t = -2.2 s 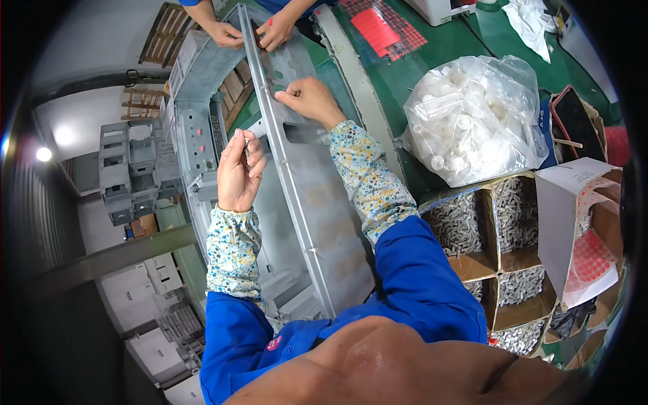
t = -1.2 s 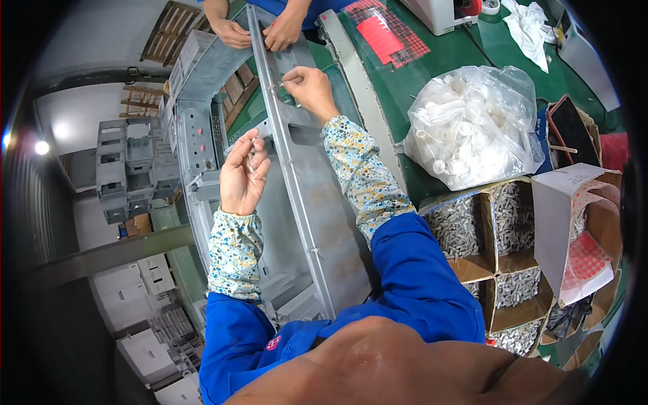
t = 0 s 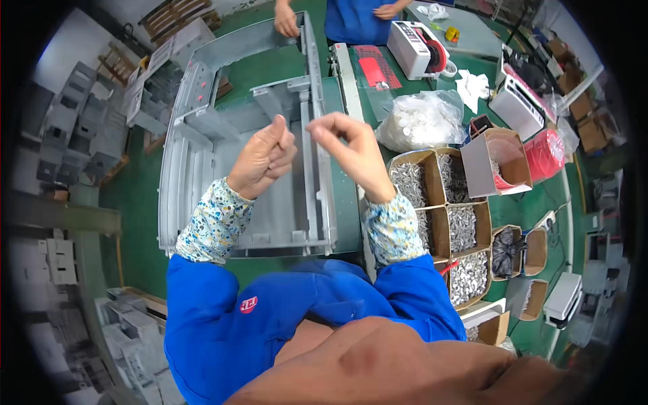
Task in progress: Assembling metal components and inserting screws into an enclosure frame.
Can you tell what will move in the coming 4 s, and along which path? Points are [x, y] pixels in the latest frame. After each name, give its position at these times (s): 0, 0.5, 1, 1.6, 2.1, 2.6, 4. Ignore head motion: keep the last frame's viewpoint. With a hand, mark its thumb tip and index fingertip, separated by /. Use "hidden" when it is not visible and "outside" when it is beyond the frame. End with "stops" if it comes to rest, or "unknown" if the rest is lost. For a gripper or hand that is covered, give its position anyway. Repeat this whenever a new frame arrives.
handful of small metal screws: hidden hidden hidden [139, 291] [122, 224] [118, 179] [182, 55]
left hand: [274, 115]/[280, 146] [234, 274]/[241, 280] [162, 293]/[170, 301] [133, 284]/[138, 294] [103, 243]/[106, 247] [117, 172]/[116, 172] [188, 47]/[186, 53]
right hand: [318, 131]/[313, 126] [242, 277]/[235, 269] [167, 295]/[168, 293] [129, 281]/[131, 282] [101, 241]/[102, 239] [116, 165]/[117, 162] [183, 50]/[186, 50]

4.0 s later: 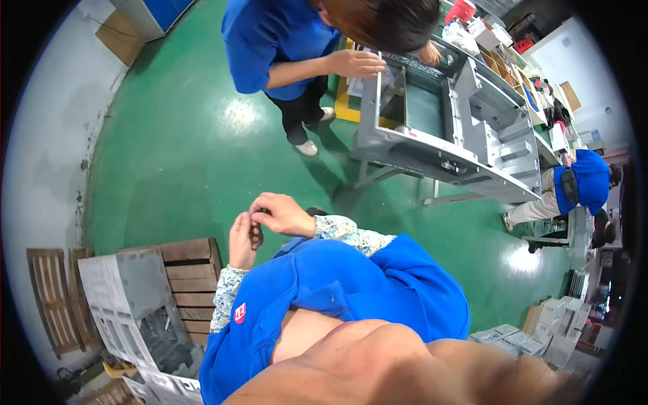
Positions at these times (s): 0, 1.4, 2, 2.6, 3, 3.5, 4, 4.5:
handful of small metal screws: [253, 233] hidden hidden [247, 17] [282, 13] hidden hidden hidden
small metal screw: hidden hidden hidden [254, 12] [306, 16] [383, 55] stops
left hand: [242, 212]/[252, 221] [197, 59]/[195, 67] [229, 33]/[224, 40] [261, 14]/[253, 18] [296, 10]/[289, 15] [350, 15]/[345, 19] [368, 21]/[361, 26] [367, 24]/[355, 21]
right hand: [256, 217]/[254, 213] [196, 62]/[198, 64] [227, 33]/[229, 35] [253, 15]/[256, 17] [303, 19]/[305, 21] [380, 54]/[379, 56] stops

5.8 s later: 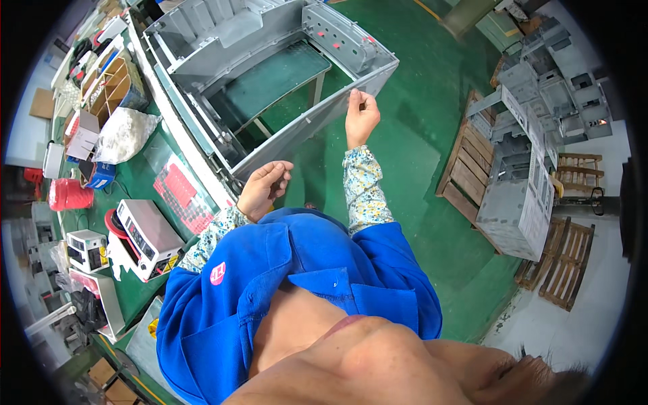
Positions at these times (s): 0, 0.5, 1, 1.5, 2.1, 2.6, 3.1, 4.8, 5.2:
small metal screw: hidden hidden hidden hidden hidden [247, 205] [231, 214] [264, 154] [239, 166]
left hand: [279, 163]/[290, 168] [277, 164]/[287, 169] [280, 166]/[288, 167] [279, 170]/[287, 168] [271, 169]/[282, 167] [253, 190]/[265, 185] [226, 201]/[236, 202] [223, 192]/[228, 199] [209, 212]/[223, 217]
right hand: [354, 92]/[355, 96] [354, 95]/[356, 92] [353, 91]/[354, 97] [352, 89]/[354, 97] [347, 110]/[345, 114] [259, 207]/[259, 201] [249, 205]/[249, 200] [276, 153]/[277, 156] [212, 217]/[212, 212]

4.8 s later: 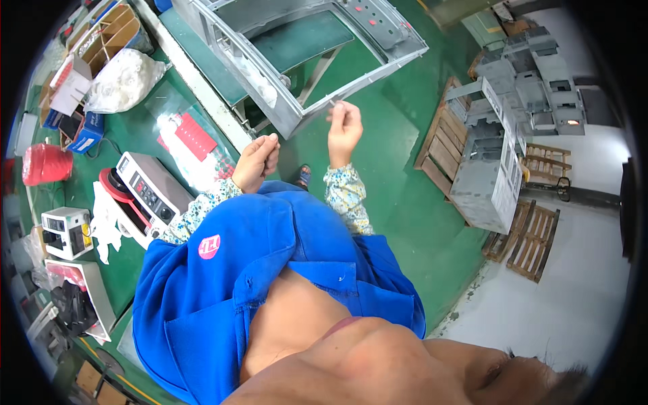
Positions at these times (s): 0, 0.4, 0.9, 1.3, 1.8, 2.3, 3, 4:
small metal screw: hidden [274, 161] [279, 101] [278, 99] [278, 98] hidden hidden hidden
left hand: [273, 137]/[276, 146] [267, 155]/[280, 162] [245, 157]/[251, 150] [240, 158]/[249, 152] [240, 156]/[249, 155] [246, 155]/[256, 154] stops
right hand: [335, 104]/[333, 107] [276, 159]/[274, 153] [289, 99]/[286, 100] [294, 99]/[290, 103] [293, 100]/[294, 98] [335, 326]/[302, 329] [354, 327]/[347, 319] [321, 56]/[310, 60]

